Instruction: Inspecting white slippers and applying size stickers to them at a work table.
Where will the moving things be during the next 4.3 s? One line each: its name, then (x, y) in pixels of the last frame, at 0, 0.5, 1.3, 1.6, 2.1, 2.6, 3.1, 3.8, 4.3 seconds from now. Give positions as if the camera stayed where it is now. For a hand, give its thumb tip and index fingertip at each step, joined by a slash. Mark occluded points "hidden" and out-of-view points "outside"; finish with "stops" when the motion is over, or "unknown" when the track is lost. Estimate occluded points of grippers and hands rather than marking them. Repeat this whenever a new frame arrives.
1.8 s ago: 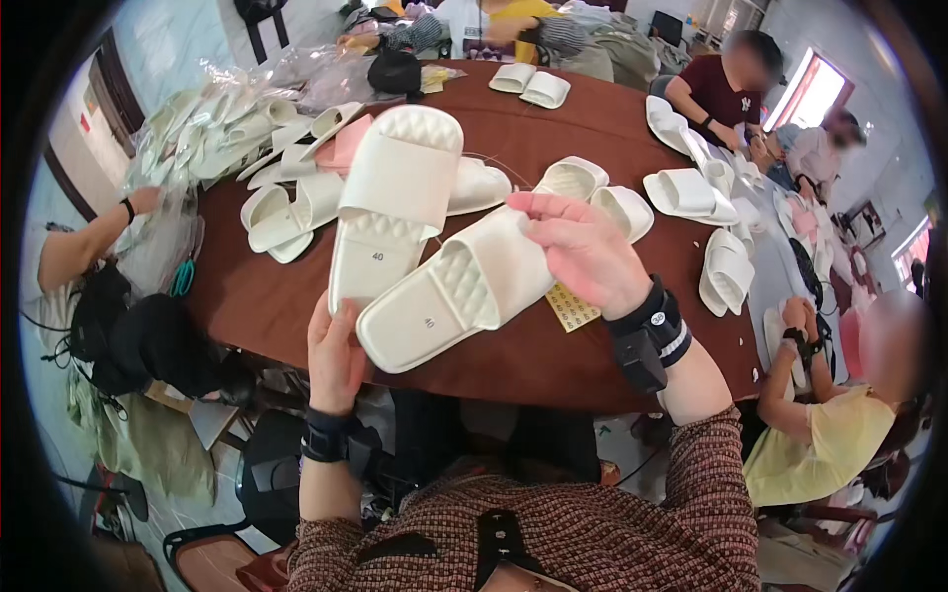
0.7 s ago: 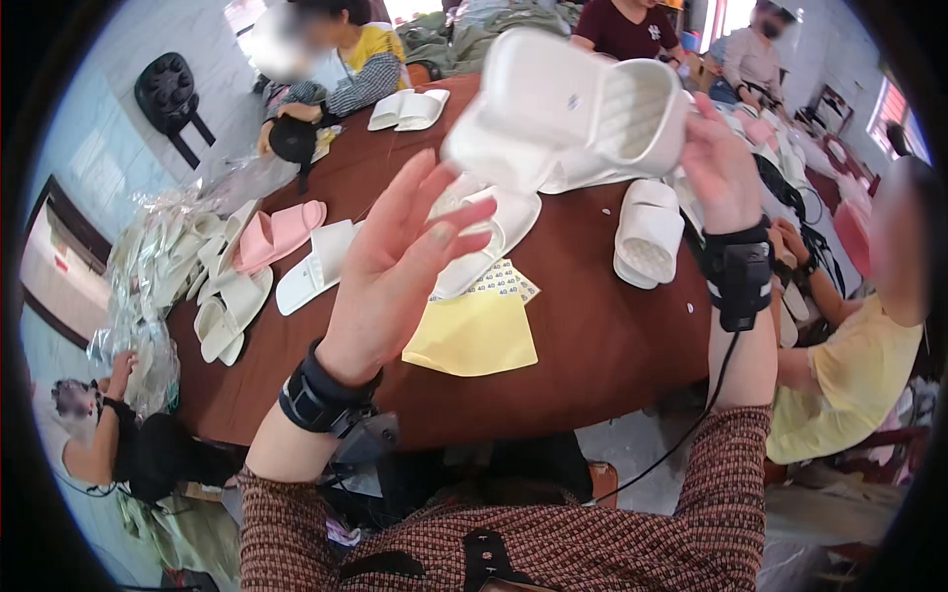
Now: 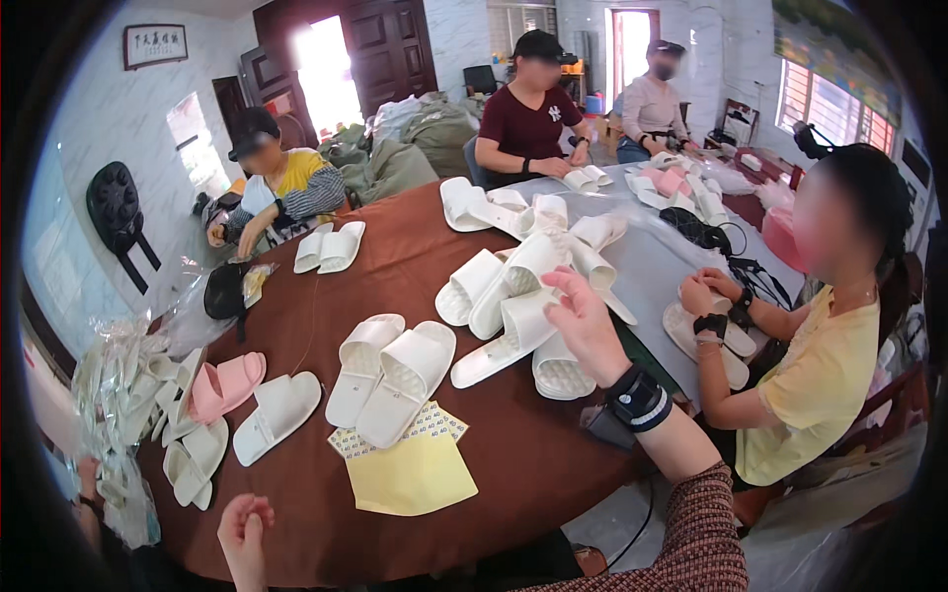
left hand: (250, 514)/(246, 494) (265, 583)/(274, 581) outside outside (346, 574)/(356, 573) (337, 520)/(348, 518) outside outside outside
right hand: (547, 309)/(542, 277) (479, 411)/(462, 383) (450, 498)/(425, 480) (452, 514)/(431, 502) outside outside outside outside (529, 579)/(532, 582)

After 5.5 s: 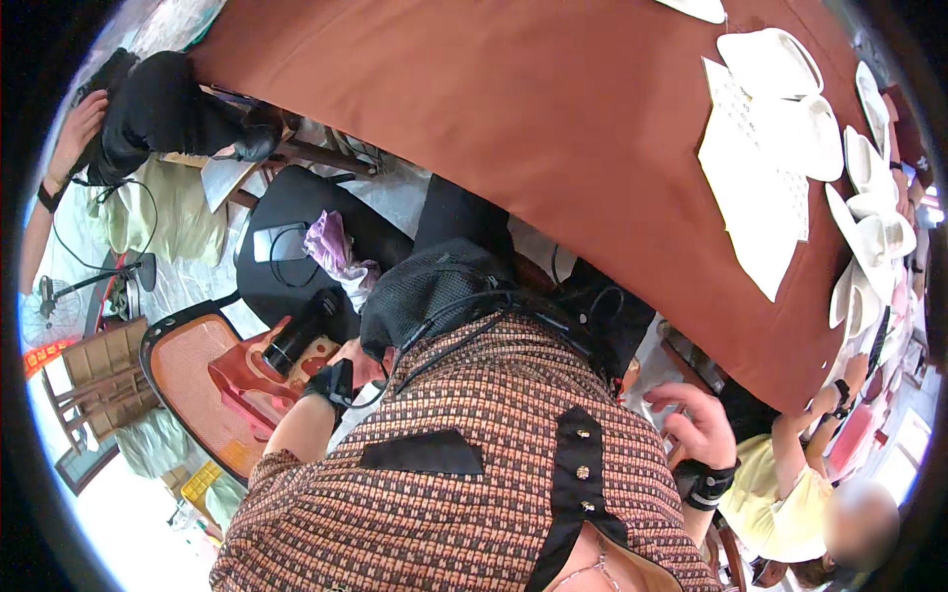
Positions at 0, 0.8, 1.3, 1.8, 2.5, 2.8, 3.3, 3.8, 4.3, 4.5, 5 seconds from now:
white slipper, size 36: hidden hidden hidden hidden outside outside outside outside (742, 150) (711, 138) (667, 138)
left hand: (370, 336)/(381, 338) (396, 394)/(403, 390) (345, 360)/(352, 360) (298, 177)/(312, 175) outside outside outside outside (607, 198)/(616, 144) (575, 196)/(590, 137) (460, 22)/outside
right hand: (664, 420)/(654, 396) (833, 474)/(835, 431) unknown

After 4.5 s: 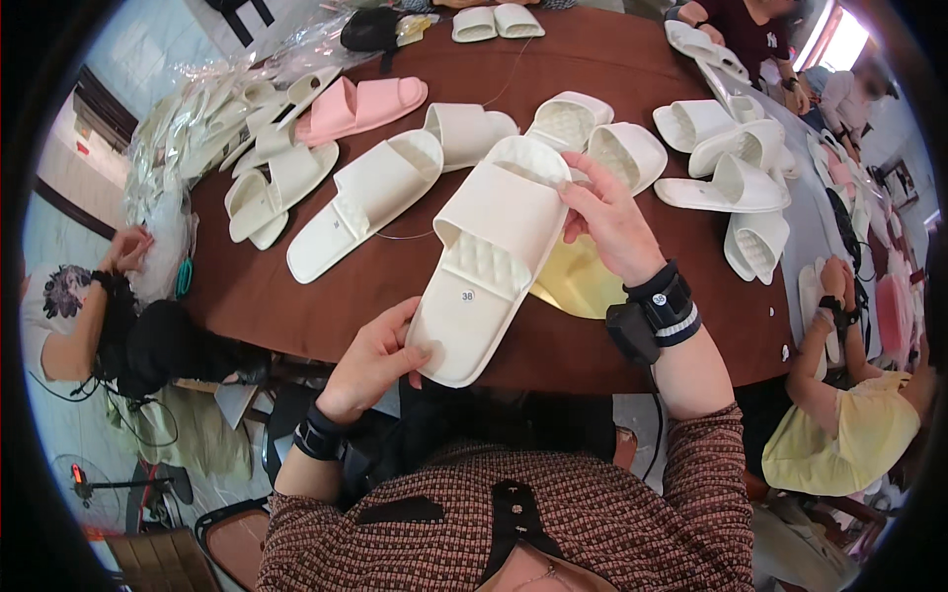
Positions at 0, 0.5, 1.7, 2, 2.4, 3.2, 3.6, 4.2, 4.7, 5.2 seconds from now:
white slipper, size 36: (364, 203) (367, 199) (402, 253) (399, 246) stops
left hand: (431, 348)/(436, 302) (336, 263)/(316, 236) (436, 322)/(440, 293) stops
right hand: (561, 186)/(557, 162) (550, 211)/(532, 202) (495, 293)/(470, 270) (499, 290)/(470, 267) (495, 293)/(471, 267) (505, 299)/(493, 284) (510, 292)/(500, 280) (532, 302)/(510, 299) (509, 361)/(513, 348) (531, 327)/(526, 317)

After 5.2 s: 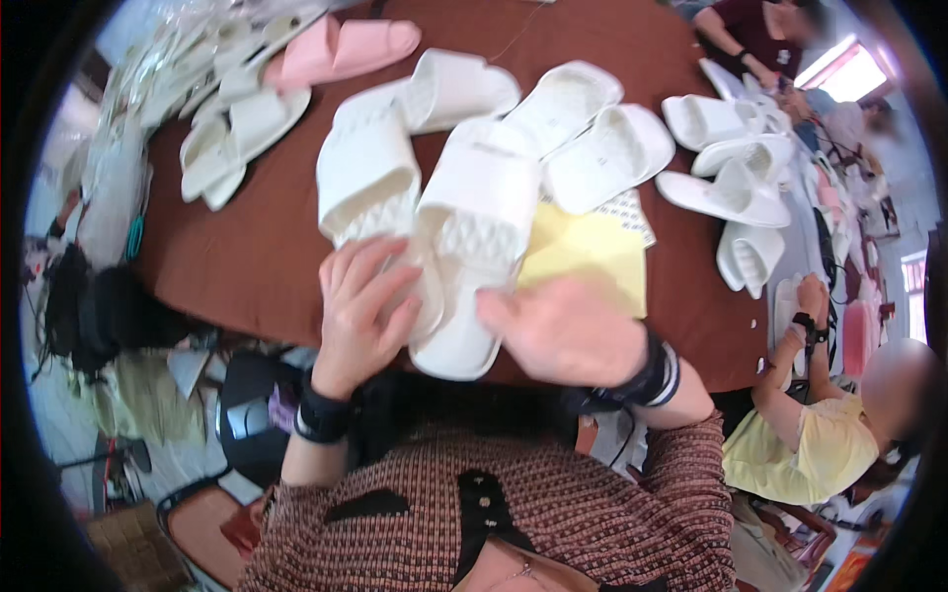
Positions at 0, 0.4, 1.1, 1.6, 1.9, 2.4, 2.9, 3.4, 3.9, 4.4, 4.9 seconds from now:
white slipper, size 36: (474, 244) (474, 244) (474, 244) (474, 244) (474, 244) (474, 244) (474, 244) (474, 244) (469, 251) (575, 209) (826, 73)
white slipper, size 36: (373, 212) (373, 212) (373, 212) (373, 212) (373, 212) (373, 212) (373, 212) (368, 240) (371, 225) (396, 266) (675, 71)
left hand: (406, 306)/(406, 278) (399, 321)/(399, 295) (397, 313)/(400, 286) (395, 316)/(400, 288) (401, 307)/(403, 281) (405, 309)/(405, 282) (404, 305)/(405, 282) (343, 279)/(339, 249) (320, 260)/(316, 233) (313, 265)/(310, 239) (310, 269)/(308, 243)
right hand: (507, 328)/(503, 317) (475, 350)/(471, 335) (478, 349)/(472, 329) (480, 357)/(475, 341) (502, 350)/(497, 334) (527, 330)/(500, 314) (512, 337)/(497, 320) (529, 283)/(512, 270) (509, 215)/(488, 172) (643, 143)/(618, 95) (827, 110)/(832, 87)

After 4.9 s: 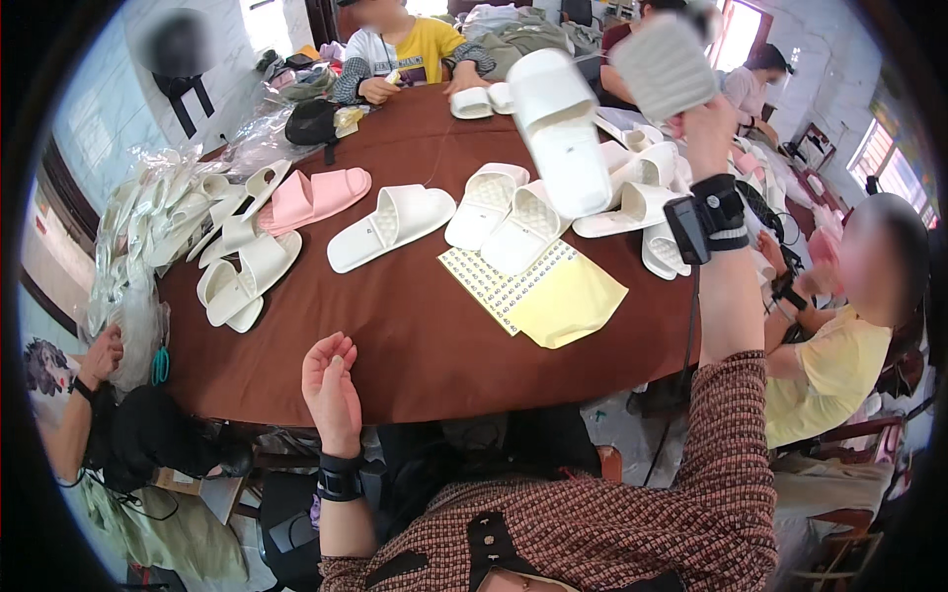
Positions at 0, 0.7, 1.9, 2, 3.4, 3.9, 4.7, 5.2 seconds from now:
white slipper, size 36: (667, 67) (588, 129) hidden hidden hidden hidden hidden hidden
white slipper, size 36: (560, 133) (578, 154) stops
white slipper, size 42: (391, 226) (391, 226) (395, 222) (396, 222) (361, 257) (394, 260) (417, 298) (416, 296)
off-white slipper: (250, 277) (250, 277) (250, 277) (250, 277) (250, 277) (250, 277) (253, 271) (276, 278)
left hand: (336, 356)/(331, 336) (337, 358)/(334, 340) (378, 265)/(357, 228) (380, 266)/(359, 230) (362, 306)/(328, 264) (386, 322)/(357, 274) (264, 281)/(245, 266) (300, 269)/(294, 266)
right hand: (681, 95)/(679, 74) (626, 153)/(625, 139) (483, 255)/(474, 245) (484, 256)/(475, 247) (473, 268)/(464, 262) (484, 253)/(471, 253) (483, 263)/(469, 264) (484, 260)/(470, 261)

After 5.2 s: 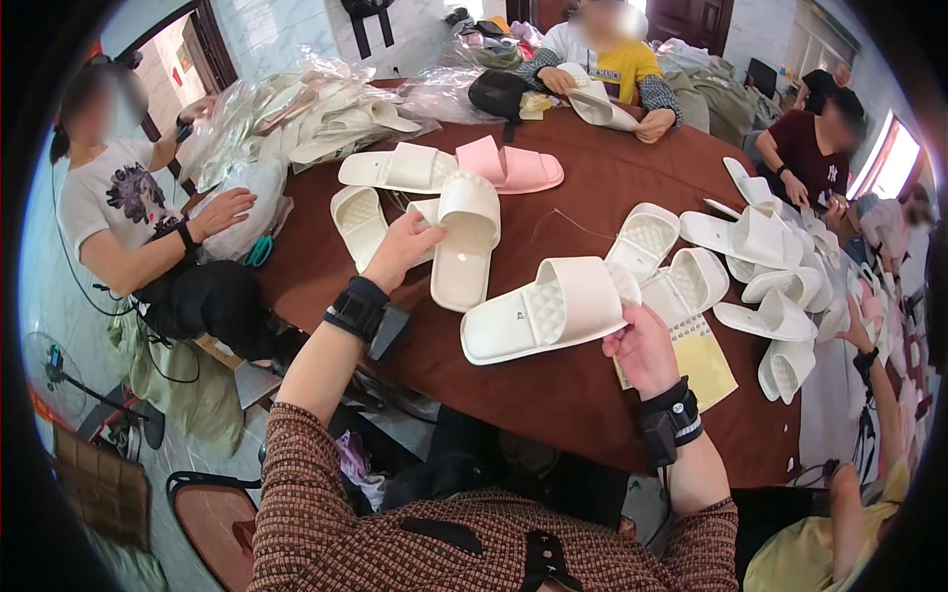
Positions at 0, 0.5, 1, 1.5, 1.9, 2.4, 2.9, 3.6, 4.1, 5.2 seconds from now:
white slipper, size 42: (550, 309) (548, 319) (551, 313) (550, 311) (561, 292) (562, 295) (585, 281) (582, 286) (589, 286) (586, 222)
off-white slipper, size 45: (465, 241) (465, 241) (504, 253) (398, 141) (370, 113) (398, 153) (445, 253) stops
off-white slipper: (400, 169) (400, 169) (400, 169) (367, 202) (336, 236) (352, 239) (400, 203) (424, 221) (432, 262) (403, 264)
off-white slipper: (418, 229) (421, 257) (427, 254) stops
left hand: (445, 232)/(438, 225) (443, 251)/(435, 248) (436, 219)/(424, 221) (339, 133)/(342, 142) (314, 102)/(320, 115) (342, 137)/(348, 142) (385, 173)/(390, 169) (426, 178)/(430, 195) (384, 164)/(383, 175) (384, 280)/(390, 269)
right hand: (627, 305)/(614, 300) (620, 306)/(608, 301) (619, 303)/(607, 298) (616, 308)/(606, 300) (629, 305)/(617, 293) (631, 308)/(618, 296) (655, 302)/(646, 285) (665, 304)/(653, 286) (670, 308)/(659, 291) (601, 255)/(599, 247)

